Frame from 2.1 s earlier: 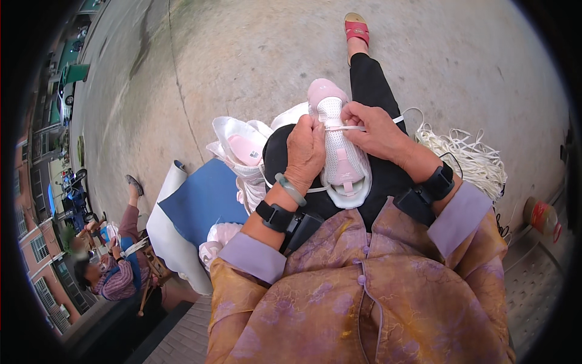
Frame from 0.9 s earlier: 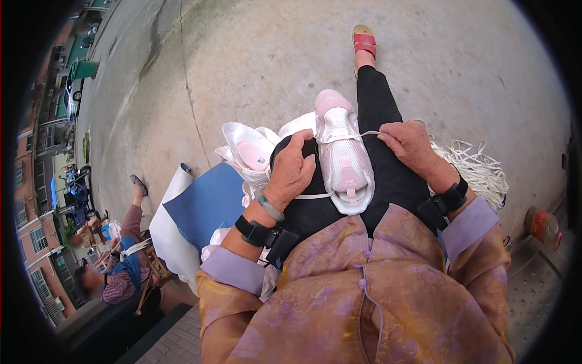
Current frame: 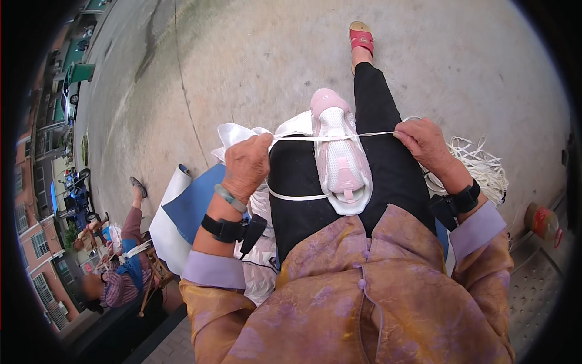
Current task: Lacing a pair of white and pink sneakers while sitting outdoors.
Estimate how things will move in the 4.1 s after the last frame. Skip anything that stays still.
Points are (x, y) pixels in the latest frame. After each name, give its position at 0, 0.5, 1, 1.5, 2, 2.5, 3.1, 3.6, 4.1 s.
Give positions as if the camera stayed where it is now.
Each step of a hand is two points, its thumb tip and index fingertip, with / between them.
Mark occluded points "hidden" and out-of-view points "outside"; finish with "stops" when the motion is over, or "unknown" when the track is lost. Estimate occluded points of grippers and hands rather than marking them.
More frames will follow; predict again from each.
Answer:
flat white shoelace: (336, 137) (332, 138) (332, 137) (332, 137) (336, 135) (337, 136) (333, 123) (342, 121) (273, 312)
left hand: (264, 145)/(268, 141) (198, 150)/(198, 147) (187, 146)/(188, 145) (184, 156)/(185, 157) (174, 170)/(176, 169) (150, 176)/(149, 171) (88, 195)/(86, 191) (73, 195)/(71, 192) (37, 200)/(37, 196)
right hand: (397, 135)/(399, 131) (356, 142)/(353, 134) (354, 142)/(357, 137) (360, 137)/(360, 134) (386, 130)/(380, 122) (455, 131)/(456, 130) unknown

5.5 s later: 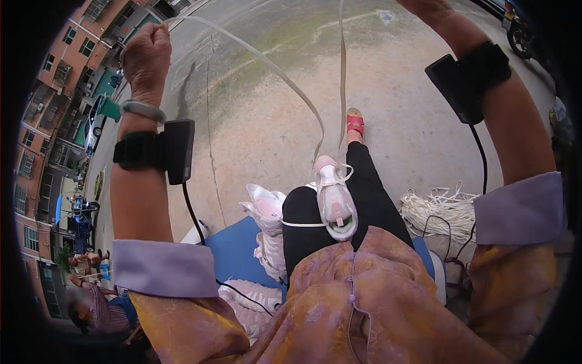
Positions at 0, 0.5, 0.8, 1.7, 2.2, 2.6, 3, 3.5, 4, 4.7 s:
left hand: (169, 32)/(169, 39) (309, 204)/(309, 212) (318, 195)/(321, 202) (320, 201)/(322, 204) (318, 194)/(320, 198) (319, 195)/(319, 198) (322, 192)/(319, 194) (327, 201)/(318, 186) (326, 204)/(322, 198) (324, 199)/(321, 198)
right hand: outside (354, 185)/(355, 190) (345, 187)/(345, 190) (344, 187)/(347, 193) (342, 191)/(345, 192) (343, 192)/(348, 192) (345, 187)/(348, 192) (340, 194)/(348, 194) (343, 196)/(350, 195) (329, 200)/(331, 197)

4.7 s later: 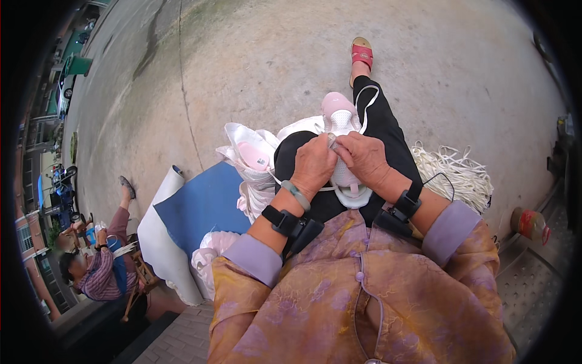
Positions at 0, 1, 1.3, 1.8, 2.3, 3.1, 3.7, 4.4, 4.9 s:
left hand: (332, 147)/(327, 144) (331, 148)/(329, 140) (325, 148)/(318, 133) (333, 142)/(334, 131) (330, 142)/(335, 133) (323, 133)/(320, 136) (331, 143)/(327, 144) (347, 152)/(343, 147) (349, 153)/(340, 140)
right hand: (339, 149)/(342, 146) (335, 148)/(341, 145) (404, 181)/(409, 180) (437, 184)/(438, 176) (364, 162)/(364, 151) (428, 231)/(430, 229) (445, 247)/(446, 243) (360, 133)/(364, 140) (351, 137)/(363, 140)

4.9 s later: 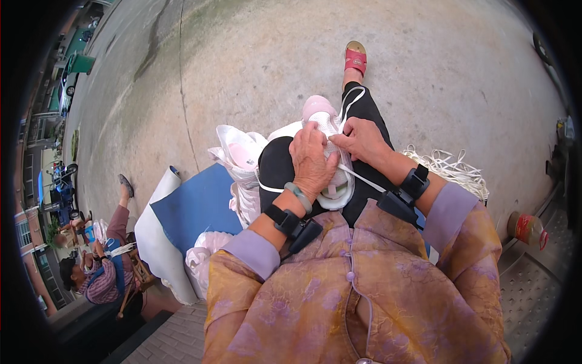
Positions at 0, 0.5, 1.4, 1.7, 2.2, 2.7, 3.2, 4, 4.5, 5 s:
left hand: (334, 155)/(324, 142) (327, 146)/(319, 129) (333, 147)/(331, 141) (339, 144)/(337, 139) (197, 216)/(194, 217) (255, 173)/(251, 166) (315, 155)/(309, 152) (298, 169)/(293, 172) (263, 202)/(259, 205) (256, 175)/(255, 179)
right hand: (335, 139)/(348, 142) (336, 158)/(344, 128) (346, 149)/(345, 143) (346, 148)/(344, 140) (343, 149)/(351, 131) (346, 130)/(350, 136) (346, 126)/(349, 130) (341, 131)/(341, 132) (348, 164)/(352, 156) (350, 163)/(354, 156)

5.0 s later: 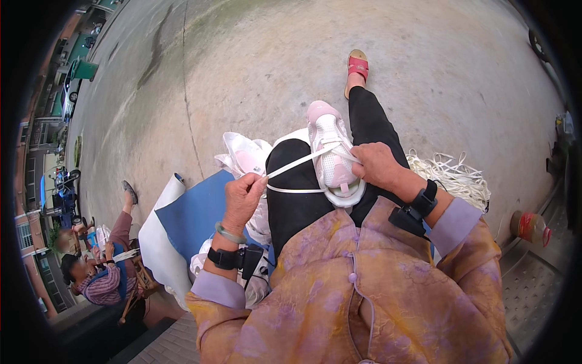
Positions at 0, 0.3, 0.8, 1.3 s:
left hand: (264, 180)/(262, 184) (249, 189)/(248, 187) (201, 223)/(195, 215) (144, 244)/(142, 246)
right hand: (355, 167)/(358, 160) (360, 166)/(358, 157) (465, 161)/(465, 157) (538, 162)/(538, 154)

